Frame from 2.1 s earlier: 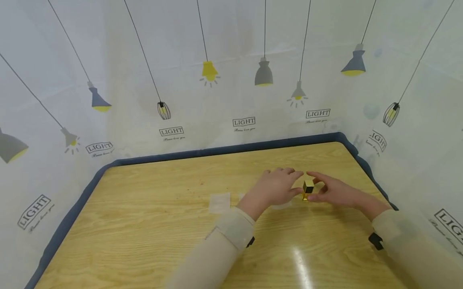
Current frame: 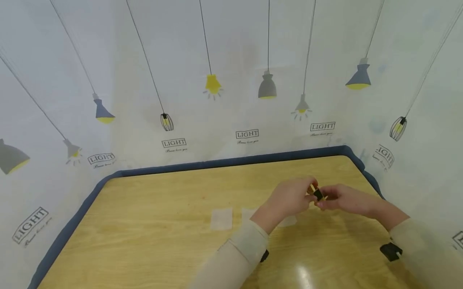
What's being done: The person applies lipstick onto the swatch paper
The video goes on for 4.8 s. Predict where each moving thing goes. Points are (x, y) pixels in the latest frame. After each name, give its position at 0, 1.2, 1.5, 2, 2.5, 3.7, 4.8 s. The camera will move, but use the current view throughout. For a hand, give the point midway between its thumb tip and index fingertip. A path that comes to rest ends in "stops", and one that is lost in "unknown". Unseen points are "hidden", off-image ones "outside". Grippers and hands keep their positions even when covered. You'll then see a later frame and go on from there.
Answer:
gold lipstick tube with red bullet: (322, 200) (275, 220) (276, 221) (254, 220) (248, 225) (238, 228) (238, 219)
black and gold lipstick cap: (317, 193) (257, 220) (258, 214) (266, 215) (268, 226) (279, 233) (306, 193)
left hand: (313, 192) (257, 217) (257, 210) (256, 211) (258, 223) (247, 227) (243, 217)
right hand: (310, 198) (263, 223) (260, 222) (256, 219) (257, 228) (265, 232) (298, 194)

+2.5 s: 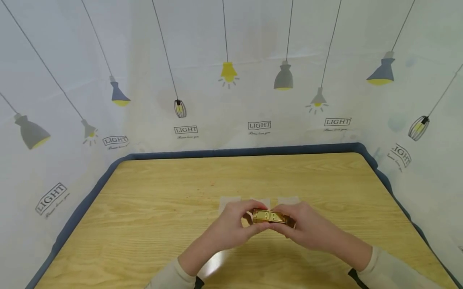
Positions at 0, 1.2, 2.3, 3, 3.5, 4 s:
gold lipstick tube with red bullet: (258, 216) (249, 218) (248, 210) (246, 205) (249, 203) (250, 201)
black and gold lipstick cap: (279, 218) (291, 227) (320, 189) (320, 201) (319, 202) (318, 204)
left hand: (267, 215) (257, 218) (253, 208) (250, 204) (250, 203) (251, 200)
right hand: (267, 219) (275, 224) (309, 189) (308, 203) (307, 203) (305, 192)

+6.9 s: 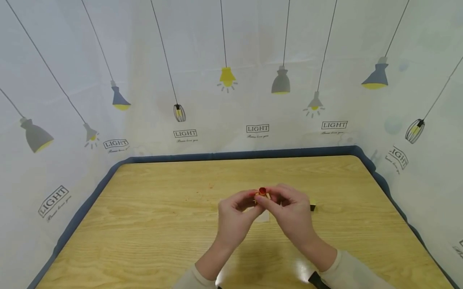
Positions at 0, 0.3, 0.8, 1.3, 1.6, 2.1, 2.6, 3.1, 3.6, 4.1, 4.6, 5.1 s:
gold lipstick tube with red bullet: (262, 195) (259, 201) (260, 196) (258, 207) (261, 203) (261, 198) (262, 200) (260, 202) (243, 194) (241, 195) (250, 195) (257, 197)
left hand: (264, 195) (262, 201) (264, 194) (263, 206) (266, 204) (265, 198) (260, 197) (258, 199) (244, 196) (241, 194) (251, 196) (257, 197)
right hand: (259, 193) (255, 197) (256, 192) (256, 202) (259, 202) (257, 195) (259, 191) (257, 192) (274, 191) (283, 218) (283, 227) (283, 229)

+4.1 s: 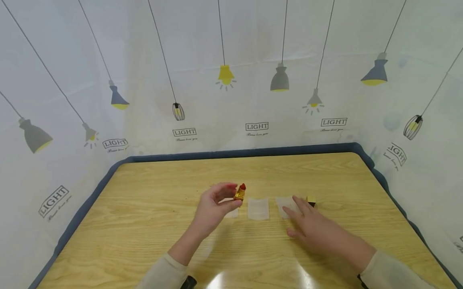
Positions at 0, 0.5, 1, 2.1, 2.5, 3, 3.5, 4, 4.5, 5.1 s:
gold lipstick tube with red bullet: (240, 193) (250, 194) (256, 195) (287, 203) (289, 207) (284, 199) (285, 200) (292, 206) (276, 194) (251, 192)
left hand: (241, 193) (250, 194) (257, 195) (283, 198) (284, 200) (282, 195) (283, 196) (289, 204) (272, 187) (250, 187)
right hand: (282, 215) (282, 225) stops

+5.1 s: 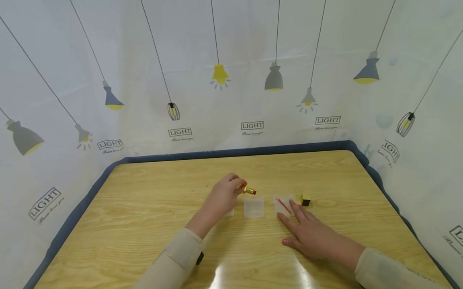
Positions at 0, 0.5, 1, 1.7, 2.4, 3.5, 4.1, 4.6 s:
gold lipstick tube with red bullet: (247, 190) (236, 192) (236, 197) (246, 199) (250, 204) (255, 207) (247, 200) (242, 191)
left hand: (245, 186) (238, 190) (236, 196) (243, 195) (249, 199) (251, 201) (245, 194) (238, 188)
right hand: (277, 223) (267, 220) (252, 224) unknown

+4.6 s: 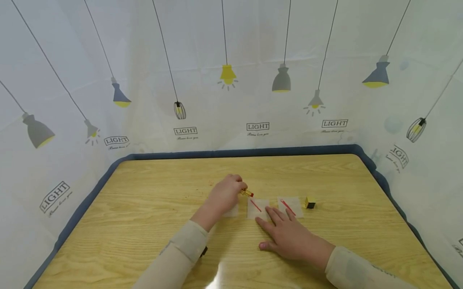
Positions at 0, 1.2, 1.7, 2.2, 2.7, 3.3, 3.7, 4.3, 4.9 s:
gold lipstick tube with red bullet: (246, 192) (211, 178) (209, 184) (211, 190) (212, 191) (214, 194) (216, 198) (223, 201) (223, 201)
left hand: (242, 188) (212, 177) (210, 182) (213, 188) (214, 189) (215, 191) (217, 195) (223, 197) (223, 198)
right hand: (256, 228) (254, 221) (239, 220) (227, 222) (226, 211) (223, 220) stops

